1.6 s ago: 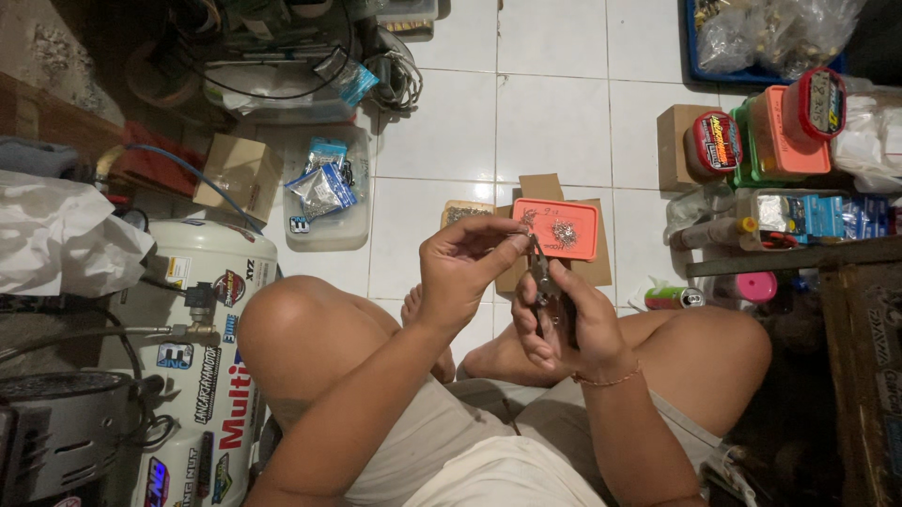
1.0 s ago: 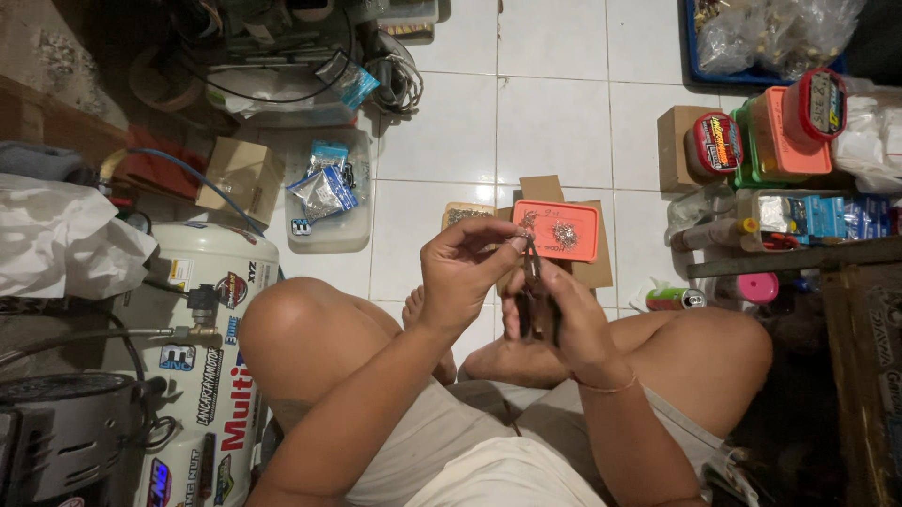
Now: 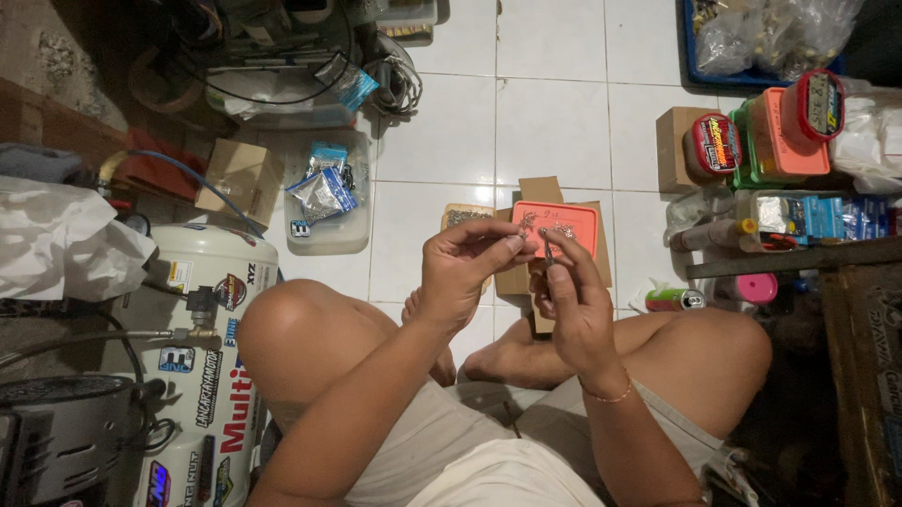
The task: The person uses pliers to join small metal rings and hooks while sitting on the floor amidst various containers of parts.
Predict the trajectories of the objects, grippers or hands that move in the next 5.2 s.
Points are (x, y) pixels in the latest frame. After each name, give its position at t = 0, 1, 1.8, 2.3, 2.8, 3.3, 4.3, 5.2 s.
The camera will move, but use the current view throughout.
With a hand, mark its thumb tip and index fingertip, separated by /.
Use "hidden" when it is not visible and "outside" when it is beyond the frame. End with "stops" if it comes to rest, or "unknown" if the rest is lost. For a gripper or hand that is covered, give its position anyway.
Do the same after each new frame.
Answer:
small metal pliers: (548, 268) (531, 264) (528, 262) (523, 248) (520, 256) (521, 264) (600, 233) hidden
left hand: (523, 241)/(517, 224) (516, 237)/(507, 225) (521, 239)/(512, 227) (512, 237)/(511, 225) (511, 235)/(511, 222) (505, 231)/(504, 218) (490, 237)/(497, 228) (500, 243)/(495, 240)
right hand: (559, 270)/(548, 231) (536, 273)/(527, 235) (534, 264)/(524, 225) (525, 258)/(517, 260) (529, 255)/(506, 266) (529, 252)/(506, 266) (590, 224)/(591, 224) (559, 242)/(570, 244)

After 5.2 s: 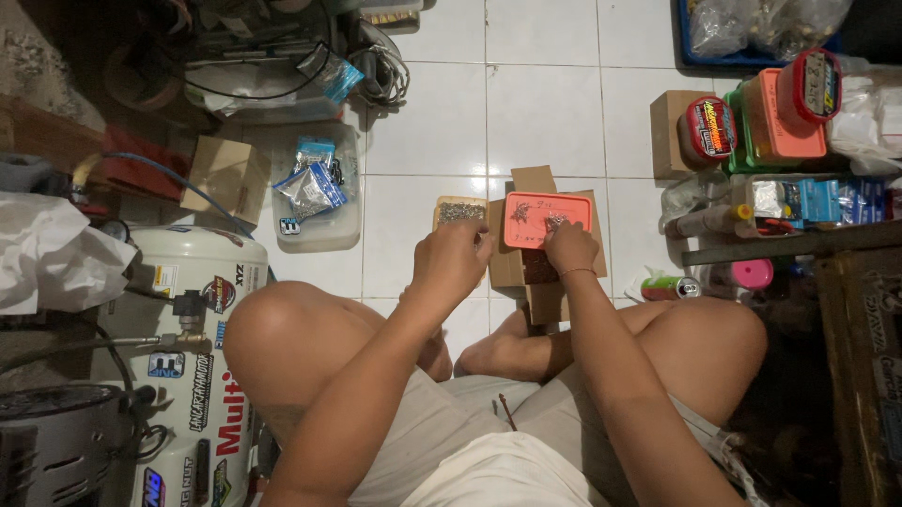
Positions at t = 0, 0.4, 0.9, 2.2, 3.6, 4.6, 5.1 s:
small metal pliers: hidden hidden hidden hidden (545, 243) (550, 241) (541, 222)
right hand: (552, 233)/(564, 235) (549, 235)/(559, 237) (550, 235)/(558, 239) (545, 240)/(554, 243) (541, 232)/(535, 239) (546, 229)/(539, 231) (539, 209)/(529, 222)

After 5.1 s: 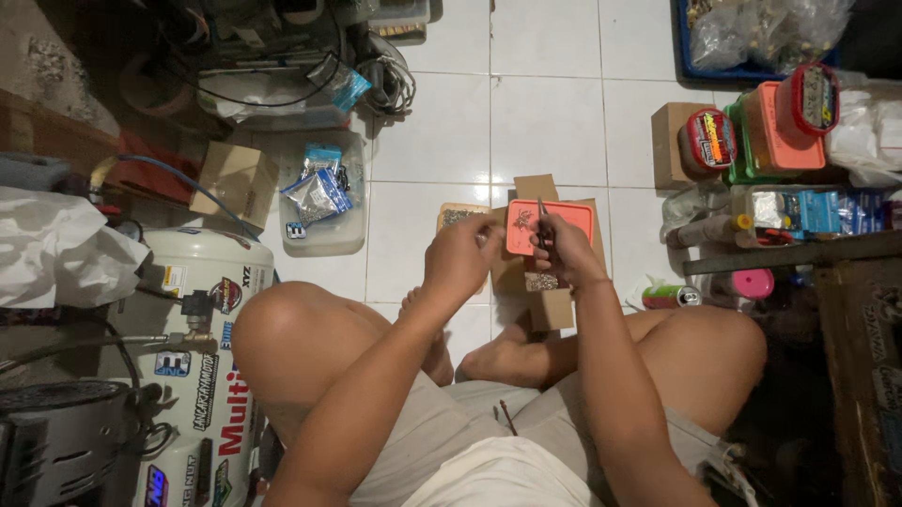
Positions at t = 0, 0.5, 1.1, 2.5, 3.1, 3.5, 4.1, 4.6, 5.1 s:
small metal pliers: (544, 228) (526, 239) (516, 261) (533, 219) (540, 225) (550, 202) (575, 224) (568, 230) (549, 248)
small metal ring and hook: hidden (512, 216) (509, 220) hidden hidden hidden (516, 230) (528, 241) (509, 229)
left hand: (501, 233)/(496, 223) (509, 214)/(508, 203) (512, 226)/(511, 215) (472, 198)/(472, 186) (492, 208)/(493, 193) (505, 218)/(504, 204) (517, 234)/(508, 206) (525, 246)/(524, 224) (511, 234)/(505, 217)
right hand: (543, 215)/(532, 228) (527, 250)/(520, 264) (525, 250)/(496, 266) (524, 228)/(533, 230) (527, 228)/(534, 228) (527, 208)/(530, 215) (543, 230)/(538, 230) (539, 237)/(534, 236) (545, 246)/(537, 211)

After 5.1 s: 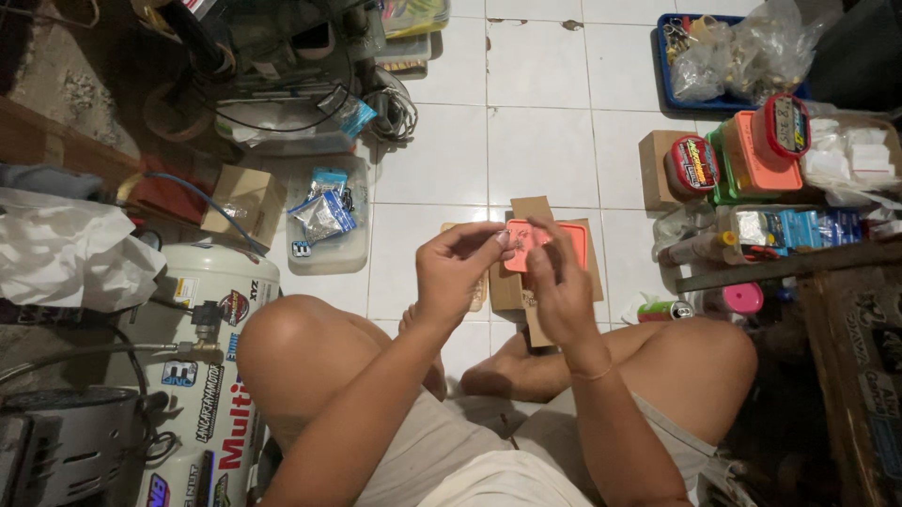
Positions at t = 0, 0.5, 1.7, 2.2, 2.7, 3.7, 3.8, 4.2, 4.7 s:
small metal pliers: (543, 251) (514, 256) (506, 253) (508, 250) (509, 268) (511, 262) (510, 250) (508, 251) (570, 246)
left hand: (508, 238)/(502, 223) (503, 236)/(491, 225) (501, 238)/(493, 224) (496, 237)/(494, 228) (496, 237)/(493, 225) (499, 237)/(492, 224) (498, 239)/(493, 226) (500, 242)/(496, 232) (486, 239)/(489, 229)
right hand: (540, 247)/(532, 217) (517, 260)/(505, 223) (512, 262)/(504, 222) (510, 259)/(506, 260) (515, 257)/(494, 272) (519, 253)/(500, 271) (512, 260)/(501, 268) (513, 257)/(506, 265) (551, 238)/(550, 240)

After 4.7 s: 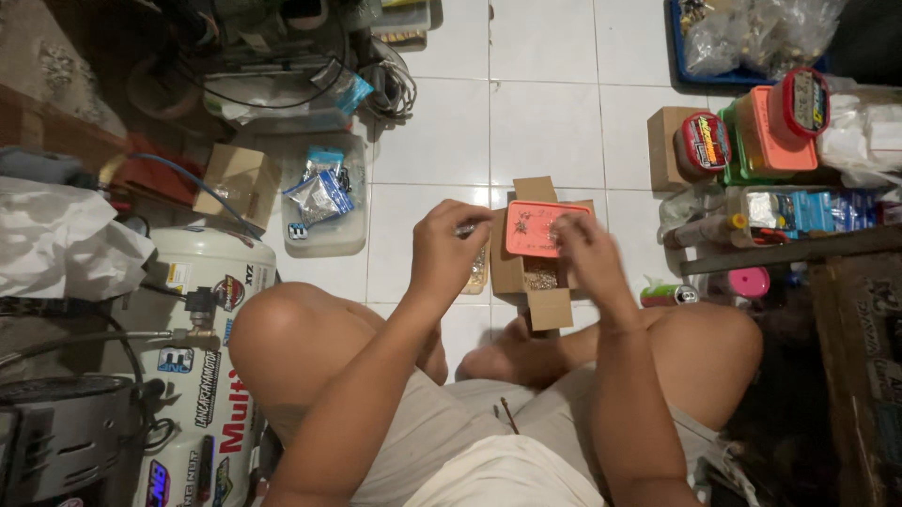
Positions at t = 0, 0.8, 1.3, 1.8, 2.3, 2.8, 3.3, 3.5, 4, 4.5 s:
small metal pliers: (575, 232) hidden hidden (521, 240) (522, 247) (519, 248) (554, 224) (531, 222) (533, 226) (539, 223)
left hand: (488, 226)/(492, 215) (494, 234)/(491, 226) (495, 238)/(493, 227) (505, 215)/(505, 199) (507, 218)/(507, 206) (506, 220)/(505, 206) (485, 204)/(483, 185) (486, 202)/(482, 184) (491, 203)/(486, 182) (491, 206)/(490, 187)
right hand: (555, 224)/(554, 225) (552, 265)/(562, 262) (543, 259)/(550, 266) (521, 238)/(507, 260) (523, 245)/(510, 266) (528, 245)/(509, 271) (536, 226)/(543, 222) (517, 227)/(528, 221) (522, 230)/(529, 230) (528, 230)/(537, 223)

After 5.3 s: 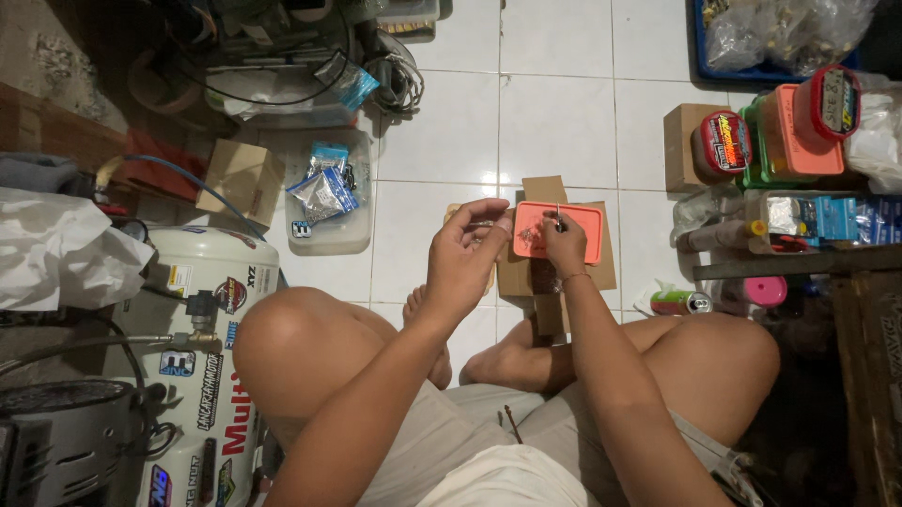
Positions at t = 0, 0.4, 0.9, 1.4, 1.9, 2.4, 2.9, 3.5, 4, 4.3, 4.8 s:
small metal pliers: (560, 223) (544, 230) (557, 228) (557, 207) (560, 254) (535, 262) (531, 264) (529, 259) (526, 258) (527, 274) (527, 272)
small metal ring and hook: hidden hidden hidden (517, 221) (517, 234) (526, 242) (522, 238) stops
left hand: (508, 225)/(504, 202) (508, 226)/(507, 202) (511, 231)/(510, 207) (512, 231)/(512, 215) (515, 240)/(507, 221) (525, 248)/(517, 232) (520, 246)/(511, 231) stops
right hand: (541, 222)/(541, 216) (536, 235)/(540, 230) (545, 232)/(551, 235) (523, 214)/(527, 219) (552, 258)/(545, 231) (542, 273)/(534, 235) (538, 276)/(528, 237) (538, 266)/(522, 259) (527, 265)/(521, 273) (535, 259)/(510, 276) (538, 258)/(514, 281)

